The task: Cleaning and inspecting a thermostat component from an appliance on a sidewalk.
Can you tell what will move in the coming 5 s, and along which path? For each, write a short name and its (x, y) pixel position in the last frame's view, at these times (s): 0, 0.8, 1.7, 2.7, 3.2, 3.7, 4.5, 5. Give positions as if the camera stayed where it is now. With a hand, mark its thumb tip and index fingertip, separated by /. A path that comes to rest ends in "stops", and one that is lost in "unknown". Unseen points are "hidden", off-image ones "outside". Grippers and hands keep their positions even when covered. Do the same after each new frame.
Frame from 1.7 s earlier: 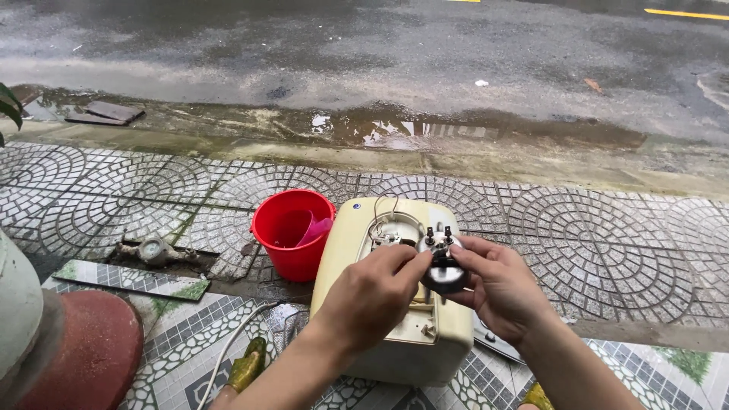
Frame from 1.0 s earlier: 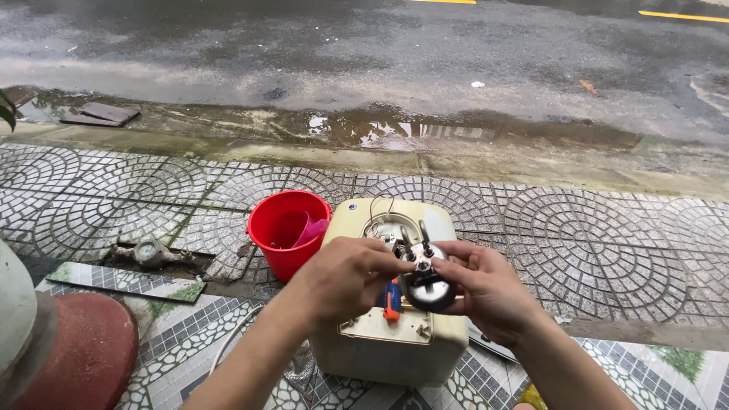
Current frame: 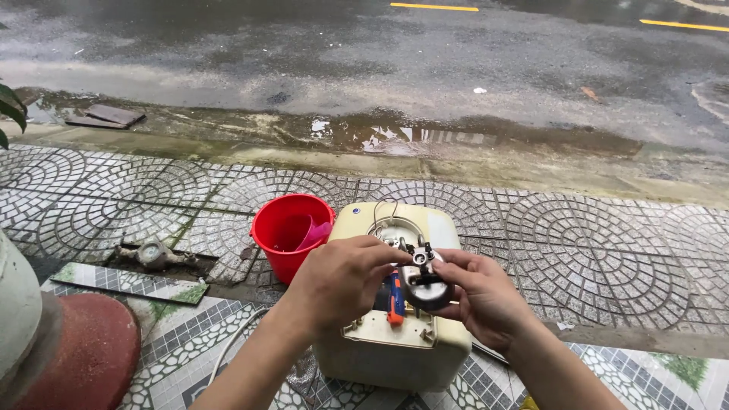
left hand: (390, 269)/(408, 259) (400, 298)/(423, 267) (383, 268)/(412, 271) (391, 252)/(411, 243) (385, 262)/(409, 263) (407, 274)/(418, 260) (388, 265)/(405, 266) (381, 285)/(421, 278)
right hand: (432, 265)/(420, 257) (441, 260)/(441, 250) (430, 274)/(420, 261) (437, 241)/(426, 246) (435, 268)/(415, 258) (435, 266)/(431, 259) (432, 279)/(414, 255) (458, 291)/(431, 240)

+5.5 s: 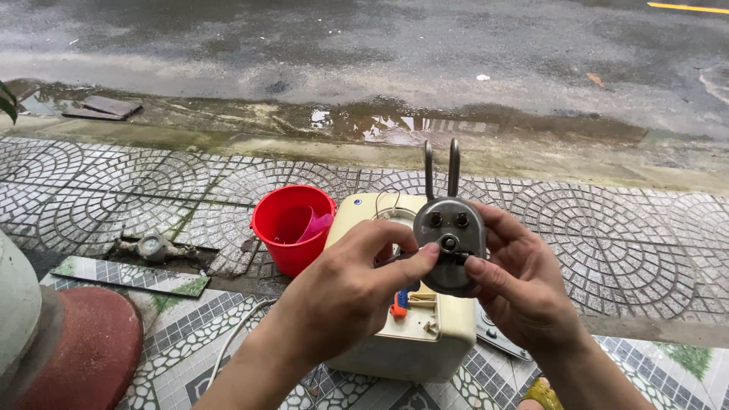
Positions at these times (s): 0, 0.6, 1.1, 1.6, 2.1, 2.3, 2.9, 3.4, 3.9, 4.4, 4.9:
metal heating element with oval flange: (450, 245) (459, 252) (458, 252) (459, 270) (459, 294) (456, 288) (449, 250) (448, 253) (439, 279) (439, 254) (441, 261)
left hand: (402, 266)/(433, 250) (410, 272)/(436, 249) (408, 266)/(438, 244) (394, 276)/(440, 262) (388, 290)/(440, 286) (386, 284)/(435, 274) (404, 266)/(434, 239) (390, 272)/(428, 250) (387, 264)/(420, 255) (402, 265)/(424, 246) (403, 269)/(427, 252)
right hand: (471, 267)/(463, 208) (489, 274)/(466, 209) (486, 271)/(464, 211) (488, 283)/(460, 223) (486, 294)/(434, 248) (484, 284)/(437, 245) (472, 259)/(457, 212) (462, 267)/(453, 216) (461, 273)/(429, 244) (452, 258)/(447, 228) (447, 266)/(450, 230)

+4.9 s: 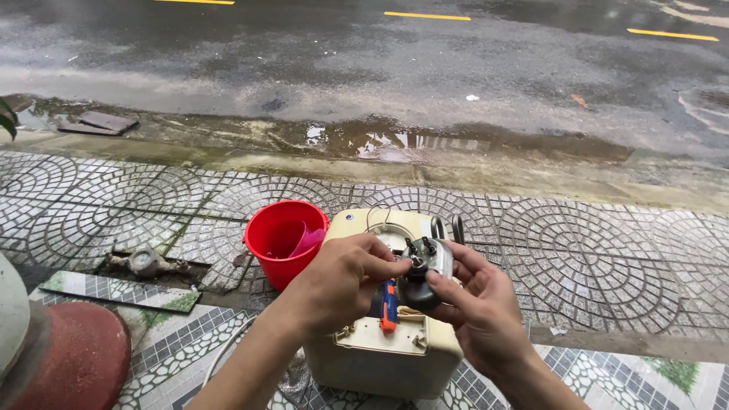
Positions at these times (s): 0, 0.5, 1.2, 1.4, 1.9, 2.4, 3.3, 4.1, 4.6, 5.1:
metal heating element with oval flange: (425, 273) (429, 293) (429, 264) (423, 271) (421, 292) (423, 264) (422, 281) (437, 267) (427, 289) (423, 280)
left hand: (388, 281)/(411, 265) (382, 276)/(414, 266) (394, 278)/(415, 256) (386, 279)/(408, 263) (379, 282)/(409, 270) (392, 271)/(411, 251) (387, 276)/(413, 262) (404, 278)/(424, 258) (383, 282)/(414, 274) (385, 271)/(413, 253)
right hand: (430, 278)/(434, 244) (451, 288)/(422, 259) (436, 269)/(437, 237) (431, 276)/(426, 246) (441, 287)/(412, 261) (429, 267)/(433, 239) (429, 280)/(417, 256) (458, 251)/(443, 241) (446, 273)/(420, 259) (438, 274)/(419, 249)

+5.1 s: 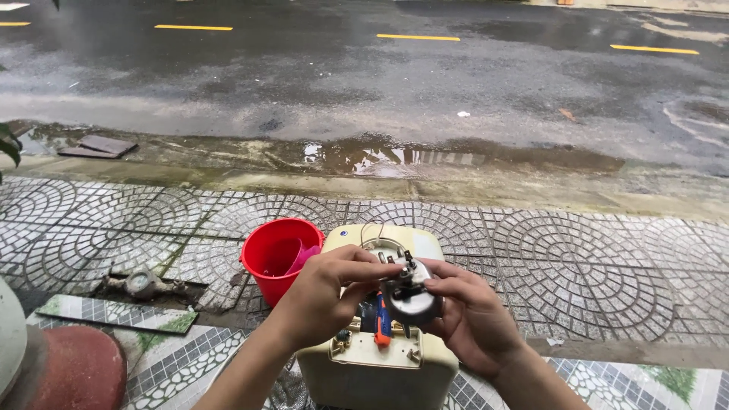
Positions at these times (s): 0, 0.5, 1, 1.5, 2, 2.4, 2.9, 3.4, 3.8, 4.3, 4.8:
metal heating element with oval flange: (411, 293) (407, 282) (401, 300) (403, 292) (403, 277) (400, 288) (394, 333) (401, 333) stops
left hand: (374, 284)/(400, 267) (375, 293)/(395, 272) (357, 293)/(390, 291) (365, 285)/(389, 262) (371, 277)/(387, 255) (382, 279)/(379, 266) (382, 325)/(384, 313) (387, 339)/(374, 311) (381, 324)/(384, 313) (396, 339)/(381, 313) (387, 321)/(398, 305)
right hand: (425, 286)/(408, 263) (415, 283)/(422, 251) (417, 296)/(401, 268) (423, 282)/(392, 260) (419, 271)/(406, 258) (411, 285)/(398, 261) (397, 326)/(376, 296) (408, 321)/(378, 296) (408, 319)/(381, 299) (415, 315)/(381, 299) (407, 317)/(383, 297)

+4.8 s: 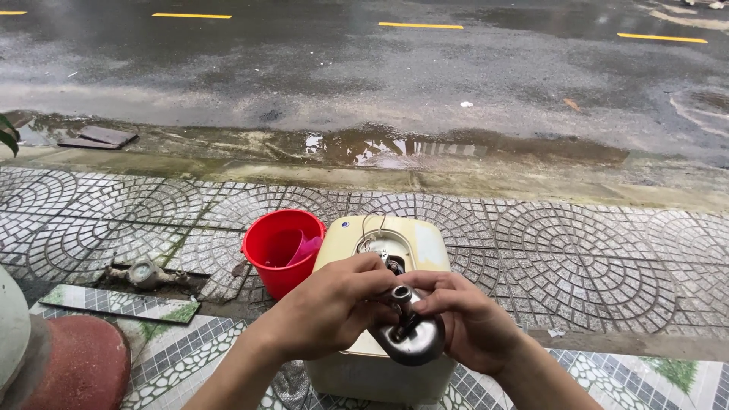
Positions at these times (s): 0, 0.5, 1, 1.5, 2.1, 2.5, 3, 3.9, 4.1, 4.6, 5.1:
metal heating element with oval flange: (409, 326) (412, 293) (417, 277) (417, 267) (418, 273) (419, 280) (411, 286) (415, 290) (412, 290) (412, 293) (407, 296)
left hand: (392, 313)/(404, 297) (379, 268)/(397, 231) (395, 280)/(404, 258) (382, 281)/(404, 258) (377, 278)/(407, 259) (364, 283)/(406, 270) (359, 289)/(402, 274) (381, 301)/(406, 271) (392, 309)/(406, 275) (400, 300)/(401, 272) (403, 298)/(398, 280)
right hand: (413, 309)/(387, 289) (427, 281)/(402, 260) (430, 274)/(415, 244) (430, 266)/(423, 236) (434, 274)/(420, 238) (435, 280)/(418, 243) (430, 286)/(404, 249) (428, 289)/(411, 255) (426, 287)/(406, 255) (426, 290)/(405, 254) (421, 296)/(404, 256)

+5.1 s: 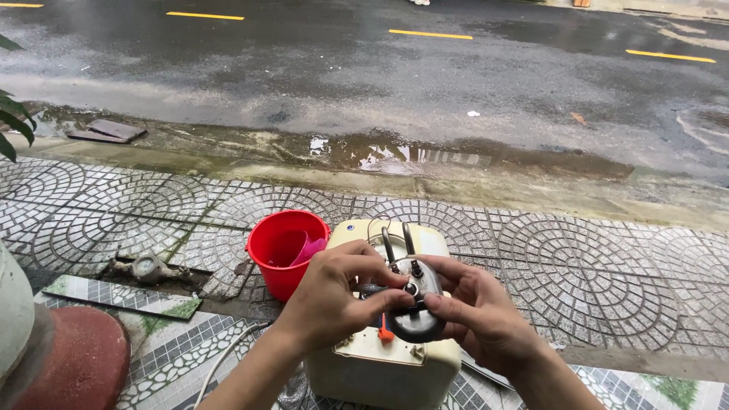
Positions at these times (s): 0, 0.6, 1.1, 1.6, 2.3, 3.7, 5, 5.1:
metal heating element with oval flange: (413, 301) (410, 303) (413, 305) (414, 305) (413, 304) (417, 305) (414, 318) (415, 315)
left hand: (410, 302)/(406, 284) (407, 317)/(401, 289) (406, 318)/(404, 292) (414, 311)/(401, 293) (407, 313)/(402, 291) (402, 332)/(409, 288) (376, 295)/(404, 293) (379, 296)/(406, 290)
right hand: (428, 301)/(411, 261) (423, 309)/(412, 264) (426, 316)/(407, 267) (430, 315)/(407, 267) (427, 316)/(405, 265) (427, 303)/(412, 267) (423, 310)/(405, 276) (424, 303)/(400, 276)

